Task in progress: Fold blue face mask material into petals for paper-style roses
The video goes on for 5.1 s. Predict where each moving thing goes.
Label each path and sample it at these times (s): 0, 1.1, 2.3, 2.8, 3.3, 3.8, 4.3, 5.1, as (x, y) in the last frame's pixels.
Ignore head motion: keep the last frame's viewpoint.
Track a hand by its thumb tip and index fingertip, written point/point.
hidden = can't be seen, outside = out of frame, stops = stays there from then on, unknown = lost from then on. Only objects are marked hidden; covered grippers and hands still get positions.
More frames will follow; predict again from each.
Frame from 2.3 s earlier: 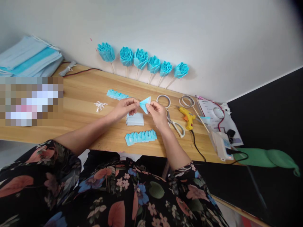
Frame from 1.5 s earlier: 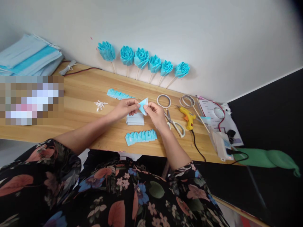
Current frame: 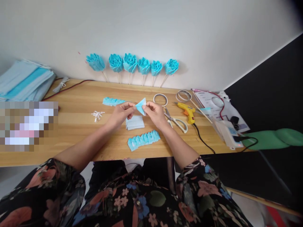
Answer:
folded blue mask fabric piece: (142, 106) (138, 109) (139, 109) (140, 113) stops
left hand: (137, 108)/(135, 110) (139, 110)/(134, 115) (139, 110)/(136, 114) (141, 113)/(136, 116) (139, 112)/(136, 115) stops
right hand: (142, 106)/(146, 112) (141, 106)/(144, 112) (141, 106)/(144, 112) (141, 108)/(141, 109) (141, 109)/(138, 109) (142, 109)/(136, 112) (144, 103)/(139, 107) (139, 108)/(142, 113)

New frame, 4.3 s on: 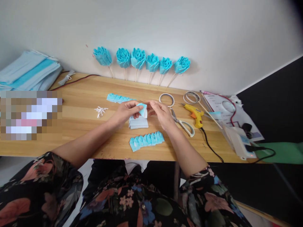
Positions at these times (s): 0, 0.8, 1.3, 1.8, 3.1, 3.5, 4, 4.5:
right hand: (150, 102)/(144, 105) (144, 106)/(147, 112) (145, 105)/(147, 111) (146, 106)/(148, 112) (146, 107)/(143, 108) (147, 107)/(139, 107) (148, 106)/(141, 103) (145, 105)/(147, 111)

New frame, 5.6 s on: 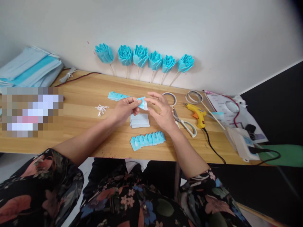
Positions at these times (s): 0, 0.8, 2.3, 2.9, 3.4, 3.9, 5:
left hand: (145, 101)/(138, 106) (146, 104)/(141, 108) (146, 106)/(141, 109) (147, 108)/(142, 111) (147, 108)/(142, 110) (145, 106)/(141, 109) (143, 105)/(140, 109)
right hand: (149, 107)/(143, 101) (145, 107)/(148, 99) (149, 103)/(146, 103) (149, 103)/(149, 105) (149, 103)/(149, 106) (150, 101)/(148, 108) (180, 108)/(177, 109)

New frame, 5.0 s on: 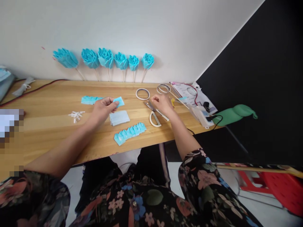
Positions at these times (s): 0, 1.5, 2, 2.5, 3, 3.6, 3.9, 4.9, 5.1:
folded blue mask fabric piece: (119, 102) (122, 106) (123, 107) (123, 106) (122, 105) (125, 107) (124, 107) (123, 104) (124, 103)
left hand: (118, 103)/(116, 106) (125, 106)/(120, 110) (125, 107)/(120, 110) (125, 106)/(121, 109) (123, 105)/(120, 107) (124, 107)/(123, 110) (124, 107)/(121, 111) (123, 106)/(120, 110) (123, 105)/(120, 108)
right hand: (153, 100)/(151, 101) (128, 104)/(122, 105) (128, 104)/(123, 104) (127, 105)/(123, 106) (130, 104)/(121, 100) (125, 109)/(120, 99) (125, 108)/(120, 99) (127, 106)/(122, 98) (127, 106)/(122, 97)

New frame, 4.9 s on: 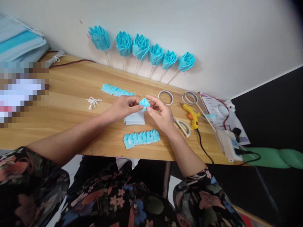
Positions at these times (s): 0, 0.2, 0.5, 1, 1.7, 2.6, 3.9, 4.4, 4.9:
right hand: (147, 108)/(144, 97) (147, 108)/(145, 96) (148, 107)/(145, 96) (147, 108)/(145, 96) (148, 105)/(147, 106) (175, 102)/(171, 103) (157, 104)/(152, 103) (151, 105)/(147, 105) (151, 106)/(146, 105)

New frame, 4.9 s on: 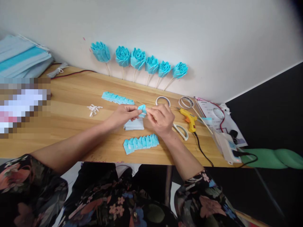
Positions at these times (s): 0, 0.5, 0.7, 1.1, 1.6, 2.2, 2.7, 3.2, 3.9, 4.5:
right hand: (149, 111)/(144, 111) (147, 112)/(142, 110) (149, 112)/(142, 108) (149, 108)/(145, 102) (145, 113)/(143, 111) (146, 112)/(142, 110) (149, 109)/(146, 112) (150, 110)/(147, 112) (148, 113)/(143, 112) (144, 114)/(143, 101)

